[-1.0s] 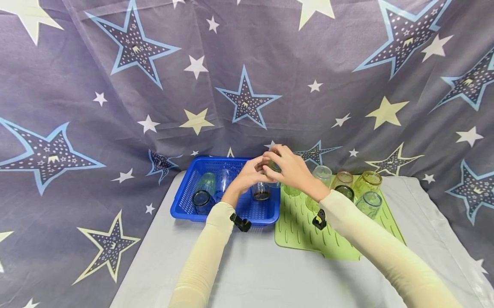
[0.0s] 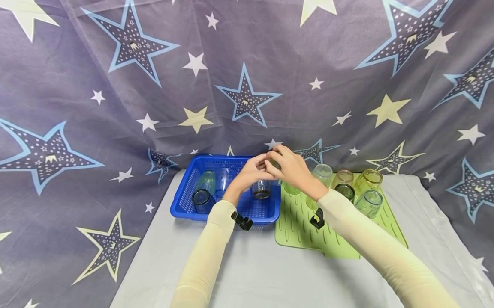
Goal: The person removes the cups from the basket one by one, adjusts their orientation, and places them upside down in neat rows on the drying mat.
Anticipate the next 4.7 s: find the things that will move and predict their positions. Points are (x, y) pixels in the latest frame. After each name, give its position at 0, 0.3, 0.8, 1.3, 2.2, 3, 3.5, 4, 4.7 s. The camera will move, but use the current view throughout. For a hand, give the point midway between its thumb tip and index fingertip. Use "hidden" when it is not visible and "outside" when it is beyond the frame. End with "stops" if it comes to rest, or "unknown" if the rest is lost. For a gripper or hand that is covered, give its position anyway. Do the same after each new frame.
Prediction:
small green glass: (274, 172) (274, 171) (280, 171) (288, 175) (293, 186) (293, 190) (291, 193) stops
left hand: (269, 165) (268, 165) (266, 161) (259, 163) (254, 175) (255, 177) (256, 182) (256, 183) (252, 185)
right hand: (261, 160) (260, 159) (266, 156) (276, 159) (281, 174) (280, 185) (278, 187) (277, 188) (276, 190)

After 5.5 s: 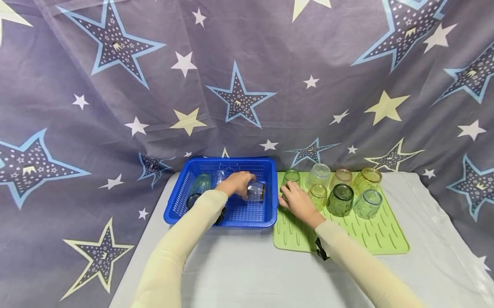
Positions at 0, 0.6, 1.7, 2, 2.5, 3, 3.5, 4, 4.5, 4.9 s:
amber glass: (255, 192) (254, 191) (251, 185) (249, 179) (251, 172) (253, 167) (255, 165) (256, 165) (263, 167) (269, 169)
left hand: (245, 190) (245, 189) (242, 182) (241, 178) (241, 172) (244, 169) (244, 166) (245, 166) (252, 168) (260, 170)
right hand: (274, 193) (274, 193) (274, 193) (274, 193) (274, 193) (274, 193) (274, 193) (274, 190) (280, 168) (273, 156)

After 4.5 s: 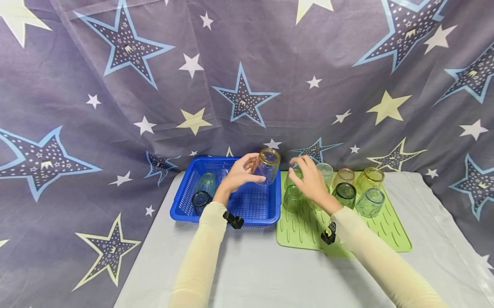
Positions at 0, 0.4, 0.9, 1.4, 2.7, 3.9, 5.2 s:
amber glass: (267, 165) (273, 167) (280, 168) (281, 169) (284, 172) (296, 187) (303, 213)
left hand: (256, 166) (264, 168) (270, 171) (274, 172) (273, 173) (236, 172) (225, 178)
right hand: (283, 166) (277, 154) (268, 156) (269, 160) (271, 164) (282, 177) (287, 203)

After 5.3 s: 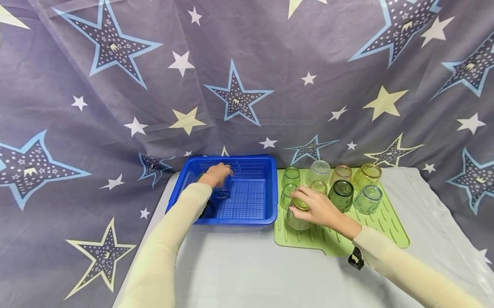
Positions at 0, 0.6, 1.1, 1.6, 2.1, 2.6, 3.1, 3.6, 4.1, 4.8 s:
clear pale blue glass: (222, 186) (224, 186) (230, 187) (229, 187) (228, 187) (228, 187) (228, 188) (229, 188) (233, 184) (241, 175)
left hand: (221, 178) (220, 178) (221, 182) (226, 186) (223, 186) (222, 187) (222, 187) (223, 187) (225, 182) (233, 175)
right hand: (284, 202) (279, 205) (278, 207) stops

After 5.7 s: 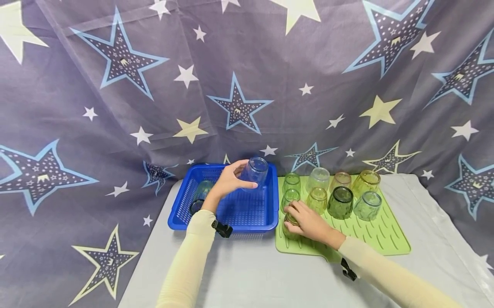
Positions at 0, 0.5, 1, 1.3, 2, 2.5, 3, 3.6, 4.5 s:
clear pale blue glass: (255, 173) (259, 174) (262, 174) (260, 175) (261, 172) (267, 173) (280, 174) (282, 176) (281, 180)
left hand: (247, 172) (250, 172) (253, 173) (252, 174) (253, 172) (259, 171) (271, 173) (277, 173) (277, 177)
right hand: (278, 215) (278, 216) (277, 216) (277, 216) (283, 206) (282, 170) (267, 164) (267, 167) (268, 170)

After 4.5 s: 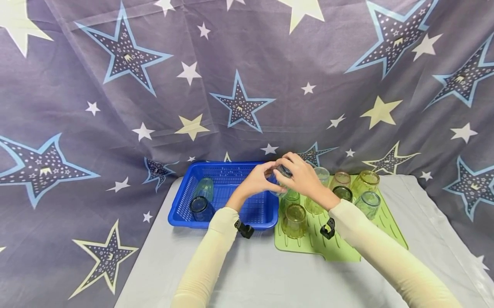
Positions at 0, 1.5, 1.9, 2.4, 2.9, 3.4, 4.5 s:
clear pale blue glass: (282, 178) (306, 187) (314, 195) (320, 202) (319, 212) (319, 215) (319, 220)
left hand: (278, 175) (220, 171) (209, 170) (206, 173) (205, 180) (204, 181) (207, 184)
right hand: (269, 168) (290, 177) (298, 183) (305, 191) (303, 202) (304, 204) (303, 213)

